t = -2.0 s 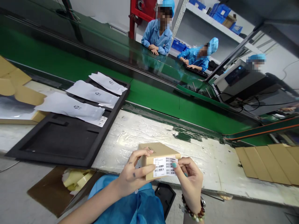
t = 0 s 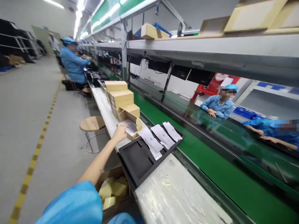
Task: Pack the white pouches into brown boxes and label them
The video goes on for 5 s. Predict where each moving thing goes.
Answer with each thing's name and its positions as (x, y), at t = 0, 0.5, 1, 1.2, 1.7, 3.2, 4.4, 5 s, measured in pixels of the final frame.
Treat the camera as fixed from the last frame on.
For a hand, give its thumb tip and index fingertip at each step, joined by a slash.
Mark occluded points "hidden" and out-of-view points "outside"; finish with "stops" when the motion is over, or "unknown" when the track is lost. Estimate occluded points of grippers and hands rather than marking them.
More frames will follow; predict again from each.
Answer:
brown cardboard box: (131, 126) (128, 119) (149, 141) (184, 181) (209, 217) (213, 217) (215, 221) outside
white pouch: (150, 140) (150, 140) (179, 143) outside outside (199, 214) (206, 221) hidden
left hand: (133, 132)/(134, 130) (128, 130)/(133, 131) (149, 161)/(161, 165) (177, 201)/(187, 208) outside (193, 221)/(193, 198) (187, 196)/(180, 176) outside/(185, 206)

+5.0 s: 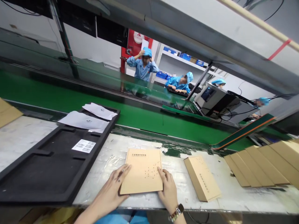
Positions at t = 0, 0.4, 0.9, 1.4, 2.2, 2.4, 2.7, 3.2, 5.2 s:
brown cardboard box: (143, 170) (149, 153) (147, 150) (142, 168) (136, 168) stops
white barcode label: (84, 146) (84, 146) (84, 146) (84, 146) (102, 149) (124, 180) (126, 188) (126, 198) (168, 156)
left hand: (123, 189)/(130, 168) (132, 149)/(134, 145) (133, 146)/(137, 141) (145, 212)/(153, 198) (96, 154)/(97, 150) (122, 185)/(122, 174) (132, 192)/(131, 187) (134, 204)/(137, 187) unknown
right hand: (161, 186)/(159, 168) (168, 151)/(163, 147) (167, 148)/(163, 142) (163, 167)/(158, 155) (150, 178)/(148, 170) (135, 182)/(132, 180) (137, 183)/(136, 187) (131, 197)/(131, 200) (162, 178)/(168, 163)

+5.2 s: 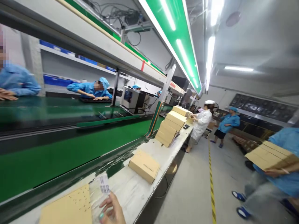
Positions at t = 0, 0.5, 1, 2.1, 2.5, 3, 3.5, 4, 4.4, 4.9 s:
brown cardboard box: (68, 208) (68, 208) outside outside outside outside outside stops
white barcode label: (104, 184) (106, 185) (108, 188) outside outside outside outside outside outside outside

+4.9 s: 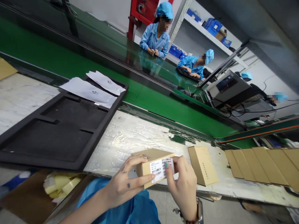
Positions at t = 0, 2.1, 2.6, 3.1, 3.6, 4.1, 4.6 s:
brown cardboard box: (154, 164) hidden (218, 166) stops
brown cardboard box: (7, 68) outside (112, 113) (155, 146) (163, 152) (158, 142) (158, 142)
left hand: (141, 177)/(152, 178) outside (100, 131)/(105, 122) (153, 164)/(157, 157) (143, 157)/(147, 149) (148, 120)/(147, 121) (148, 120)/(147, 122)

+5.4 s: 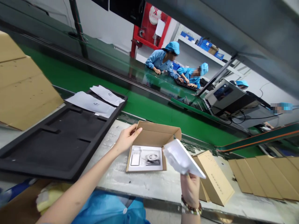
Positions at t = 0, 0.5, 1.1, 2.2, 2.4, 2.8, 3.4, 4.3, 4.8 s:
brown cardboard box: (149, 149) (154, 141) (150, 145) (150, 162) (150, 162) (150, 162) (150, 162) (150, 162) (151, 157)
white pouch: (91, 104) (91, 104) (91, 104) (90, 132) (115, 164) (126, 186) (128, 178) (117, 192) (142, 165)
white box insert: (183, 159) (183, 160) (148, 152) (147, 169) (147, 169) (147, 169) (147, 169) (147, 169) hidden
left hand: (142, 129)/(141, 132) (141, 129)/(138, 132) (143, 128)/(144, 127) (83, 138)/(102, 138) (103, 193)/(116, 203) (119, 201)/(123, 189) (114, 179)/(114, 179) (107, 178)/(108, 182) (144, 170)/(139, 157)
right hand: (186, 169)/(183, 161) (184, 183)/(179, 182) (148, 169)/(143, 161) unknown

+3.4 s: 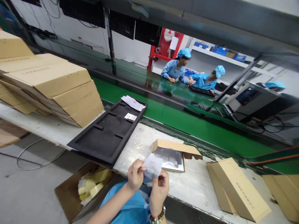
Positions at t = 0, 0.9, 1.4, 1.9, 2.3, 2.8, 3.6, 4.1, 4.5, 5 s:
brown cardboard box: (170, 156) (170, 156) (171, 154) (172, 155) (174, 154) (171, 162) (179, 143) (169, 162) (166, 160) (176, 158)
white pouch: (152, 168) (144, 178) (162, 161) (165, 161) (170, 158) hidden hidden hidden hidden hidden
white barcode label: (131, 116) (131, 116) (131, 116) (131, 116) (131, 116) (131, 116) (131, 116) (131, 116) (131, 117) (142, 122)
left hand: (143, 165)/(142, 166) (137, 165)/(138, 168) (164, 166)/(160, 154) (164, 167)/(160, 155) (157, 148)/(155, 134) (147, 170)/(154, 154) (160, 135)/(164, 131) (164, 185)/(170, 186) (136, 112)/(135, 110) (145, 125)/(145, 121)
right hand: (156, 174)/(156, 176) (144, 188)/(145, 177) (171, 161)/(166, 154) (168, 150)/(168, 148) (192, 159)/(199, 150) (183, 181)/(185, 163) (193, 148)/(188, 142) (179, 161)/(181, 150) (178, 163)/(177, 154) (185, 162)/(183, 156)

